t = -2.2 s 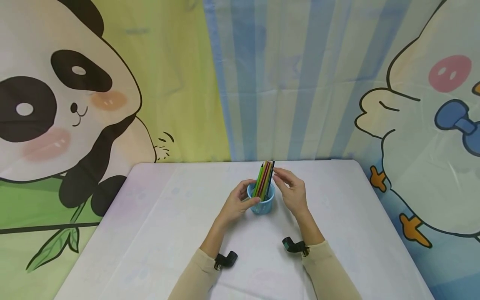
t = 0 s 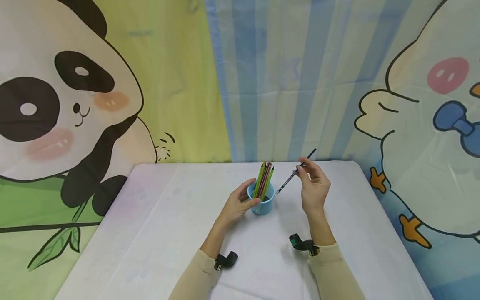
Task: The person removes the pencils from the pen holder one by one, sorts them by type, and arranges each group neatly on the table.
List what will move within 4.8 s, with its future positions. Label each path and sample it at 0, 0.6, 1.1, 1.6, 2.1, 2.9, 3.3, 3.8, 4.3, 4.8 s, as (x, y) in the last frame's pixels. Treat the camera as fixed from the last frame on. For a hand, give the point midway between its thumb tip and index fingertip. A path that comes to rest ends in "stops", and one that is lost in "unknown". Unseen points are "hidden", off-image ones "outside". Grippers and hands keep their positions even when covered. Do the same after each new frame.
dark blue striped pencil: (296, 172) (287, 187) (281, 196) (277, 203) (276, 206) (275, 209) stops
right hand: (299, 164) (286, 175) (278, 185) (273, 192) (271, 196) (274, 191) (277, 175) (266, 175) (260, 177) (259, 178)

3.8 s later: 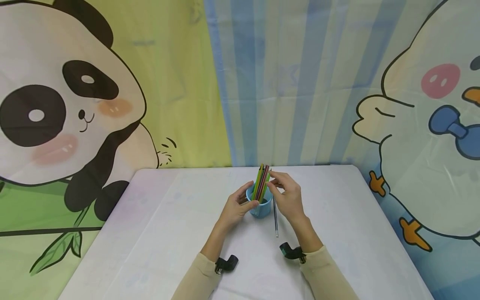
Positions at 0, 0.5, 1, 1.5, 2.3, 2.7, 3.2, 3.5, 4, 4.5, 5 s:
red striped pencil: (263, 183) (263, 183) (263, 183) (265, 183) (269, 184) (273, 179) (279, 177) (286, 178) (289, 184) (289, 193) (288, 202)
right hand: (267, 178) (260, 180) (259, 181) (259, 181) (264, 181) (270, 174) (279, 169) (289, 169) (289, 174) (287, 180) (284, 189)

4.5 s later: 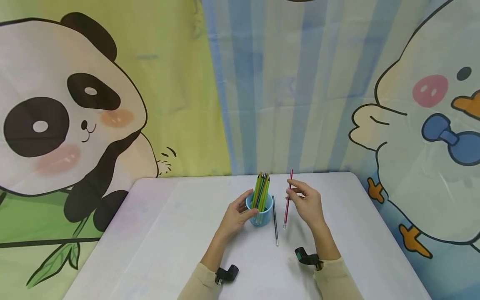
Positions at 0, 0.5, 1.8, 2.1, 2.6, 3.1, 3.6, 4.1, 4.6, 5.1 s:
red striped pencil: (288, 199) (287, 209) (283, 218) (283, 218) (282, 219) stops
right hand: (286, 186) (282, 196) (277, 207) (276, 207) (276, 208) (276, 208) (276, 206) (279, 190) (276, 183) (268, 184)

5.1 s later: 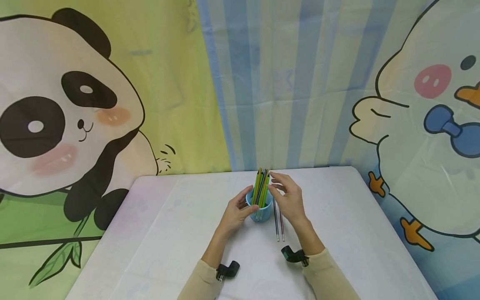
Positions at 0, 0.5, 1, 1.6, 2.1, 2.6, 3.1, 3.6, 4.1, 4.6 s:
right hand: (268, 181) (262, 183) (258, 183) (255, 184) (256, 183) (255, 184) (254, 183) stops

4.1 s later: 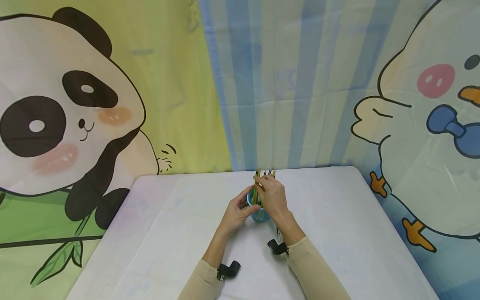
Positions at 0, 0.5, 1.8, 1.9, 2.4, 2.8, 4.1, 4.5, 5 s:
yellow striped pencil: (257, 186) (259, 184) (276, 176) (277, 175) (282, 179) (287, 186) (288, 211) stops
right hand: (253, 182) (255, 180) (277, 168) (277, 167) (282, 171) (287, 173) (283, 198) stops

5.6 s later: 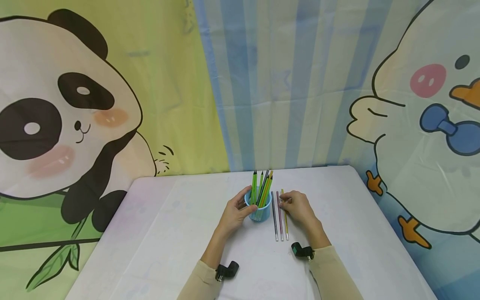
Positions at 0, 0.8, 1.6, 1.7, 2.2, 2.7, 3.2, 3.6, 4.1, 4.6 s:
right hand: (279, 202) (280, 202) (277, 183) (276, 181) (272, 180) (267, 182) (263, 184) (262, 186) (260, 187) (255, 187)

